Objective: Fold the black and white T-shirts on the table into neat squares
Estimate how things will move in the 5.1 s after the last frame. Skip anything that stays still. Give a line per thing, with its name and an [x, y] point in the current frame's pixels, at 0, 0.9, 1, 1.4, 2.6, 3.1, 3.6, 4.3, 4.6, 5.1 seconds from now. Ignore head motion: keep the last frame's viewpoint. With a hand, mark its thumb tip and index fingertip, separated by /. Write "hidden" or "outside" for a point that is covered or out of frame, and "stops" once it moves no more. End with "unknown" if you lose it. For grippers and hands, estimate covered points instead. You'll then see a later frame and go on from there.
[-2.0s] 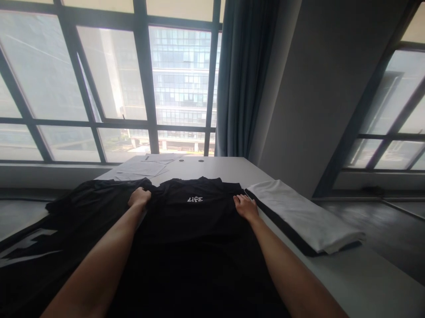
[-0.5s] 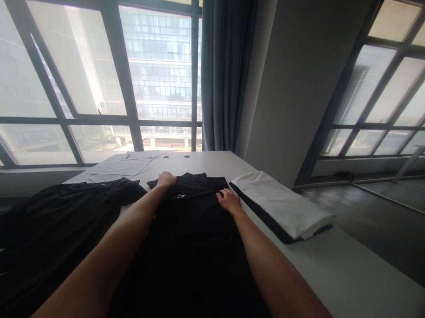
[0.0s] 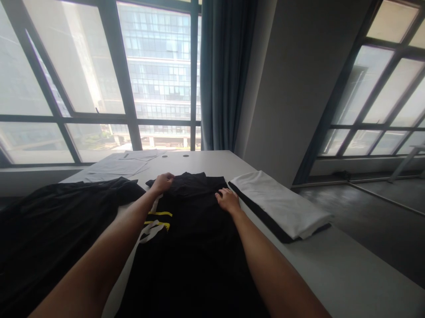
black T-shirt with white and yellow print: [191, 238] [190, 236] [191, 237] [190, 236] [191, 237] [192, 237] [189, 234] [177, 234] [181, 235] [181, 236]

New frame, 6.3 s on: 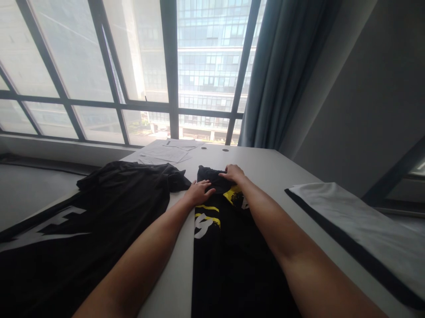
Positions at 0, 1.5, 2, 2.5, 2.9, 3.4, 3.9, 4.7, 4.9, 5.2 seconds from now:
black T-shirt with white and yellow print: [227, 237] [227, 235] [228, 236] [224, 226] [227, 222] [238, 234] [251, 262] stops
left hand: [215, 189]/[213, 184] [213, 190]/[211, 185] [202, 179]/[205, 180] [206, 182]/[208, 183] [212, 194]/[211, 188] [217, 242]/[216, 225] [208, 304]/[207, 283] [224, 309]/[226, 300] outside/[226, 301] [229, 310]/[226, 307]
right hand: [221, 176]/[225, 173] [215, 178]/[221, 173] [201, 190]/[206, 180] [209, 177]/[210, 173] [228, 196]/[236, 184] [272, 247]/[273, 235] [330, 296]/[314, 273] [289, 315]/[285, 282] [301, 313]/[287, 290] [292, 291]/[274, 267]

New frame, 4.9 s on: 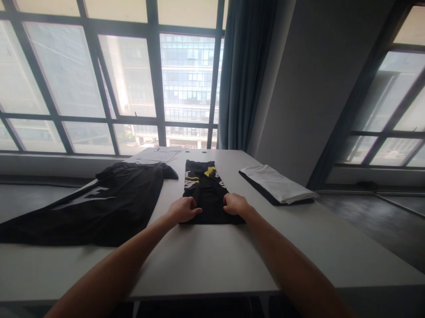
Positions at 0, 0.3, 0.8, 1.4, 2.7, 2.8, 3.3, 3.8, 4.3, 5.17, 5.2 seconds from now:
black T-shirt with white and yellow print: [207, 193] [206, 193] [205, 194] [205, 193] [205, 193] [205, 192] [203, 191] [202, 190] [203, 189] [202, 185] [202, 186]
left hand: [199, 211]/[195, 209] [195, 209]/[195, 211] [203, 204]/[198, 206] [201, 198]/[201, 201] [183, 216]/[189, 214] [187, 210]/[190, 208] [188, 194]/[187, 195] [189, 194]/[188, 194] [188, 188]/[191, 187] [190, 173]/[188, 171] [190, 174]/[188, 172]
right hand: [227, 209]/[225, 206] [225, 203]/[220, 198] [214, 200]/[213, 197] [213, 191]/[212, 192] [231, 211]/[221, 209] [229, 212]/[222, 208] [222, 215]/[218, 210] [222, 211]/[217, 202] [221, 184]/[224, 188] [216, 176]/[217, 174] [215, 177]/[216, 175]

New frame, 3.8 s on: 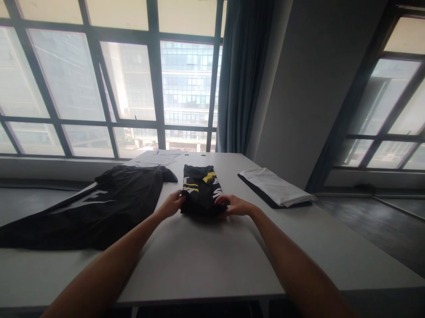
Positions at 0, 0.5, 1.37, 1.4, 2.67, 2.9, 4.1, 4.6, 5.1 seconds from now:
black T-shirt with white and yellow print: [201, 193] [202, 192] [201, 188] [201, 189] [200, 186] [201, 183] [202, 187] [202, 190] [201, 192]
left hand: [188, 197]/[187, 197] [187, 191]/[190, 190] [189, 176]/[187, 174] [189, 177]/[187, 175] [196, 207]/[196, 191] [192, 198]/[191, 199] [190, 173]/[188, 174] [204, 186]/[204, 182] [198, 185]/[193, 181]
right hand: [220, 214]/[216, 205] [220, 186]/[223, 191] [214, 179]/[216, 177] [214, 180]/[215, 177] [207, 191]/[211, 185] [213, 207]/[212, 195] [214, 170]/[214, 171] [203, 185]/[203, 180] [203, 183]/[207, 179]

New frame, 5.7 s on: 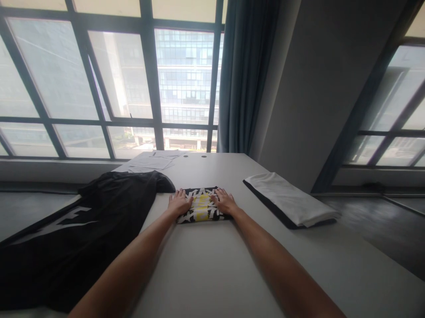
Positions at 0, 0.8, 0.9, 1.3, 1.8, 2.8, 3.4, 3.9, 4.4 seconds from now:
black T-shirt with white and yellow print: [202, 205] [201, 206] [201, 205] [201, 208] [201, 209] [214, 207] [221, 203] [217, 194] [225, 174]
left hand: [193, 196]/[187, 191] [194, 208]/[186, 197] [193, 208]/[186, 198] [191, 209]/[184, 199] [180, 203]/[178, 202] [186, 212]/[188, 213] [187, 215]/[189, 215] [188, 215]/[189, 216] [191, 202]/[193, 202]
right hand: [210, 196]/[214, 190] [208, 205]/[215, 196] [208, 204]/[215, 196] [209, 204]/[216, 196] [221, 197]/[228, 197] [235, 199]/[233, 195] [236, 199]/[241, 196] [232, 184]/[232, 180] [238, 167]/[240, 165]

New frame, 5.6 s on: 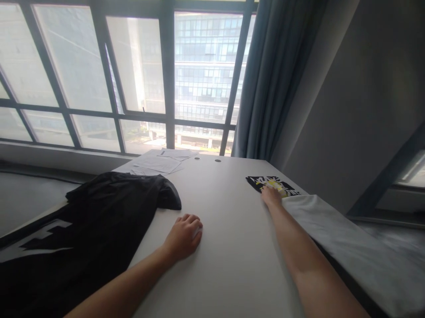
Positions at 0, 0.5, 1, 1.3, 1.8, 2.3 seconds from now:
black T-shirt with Nike logo: [86, 232] [86, 232] [84, 234] [97, 232] [128, 244] [157, 246]
left hand: [199, 233]/[203, 230] [201, 232]/[203, 230] [167, 213]/[162, 207] [176, 209]/[174, 208] [208, 213]/[205, 217] [163, 214]/[161, 206]
right hand: [261, 190]/[263, 188] [245, 210]/[244, 207] [244, 219]/[243, 220] [242, 219]/[241, 216] [230, 223]/[224, 220] [252, 212]/[250, 204]

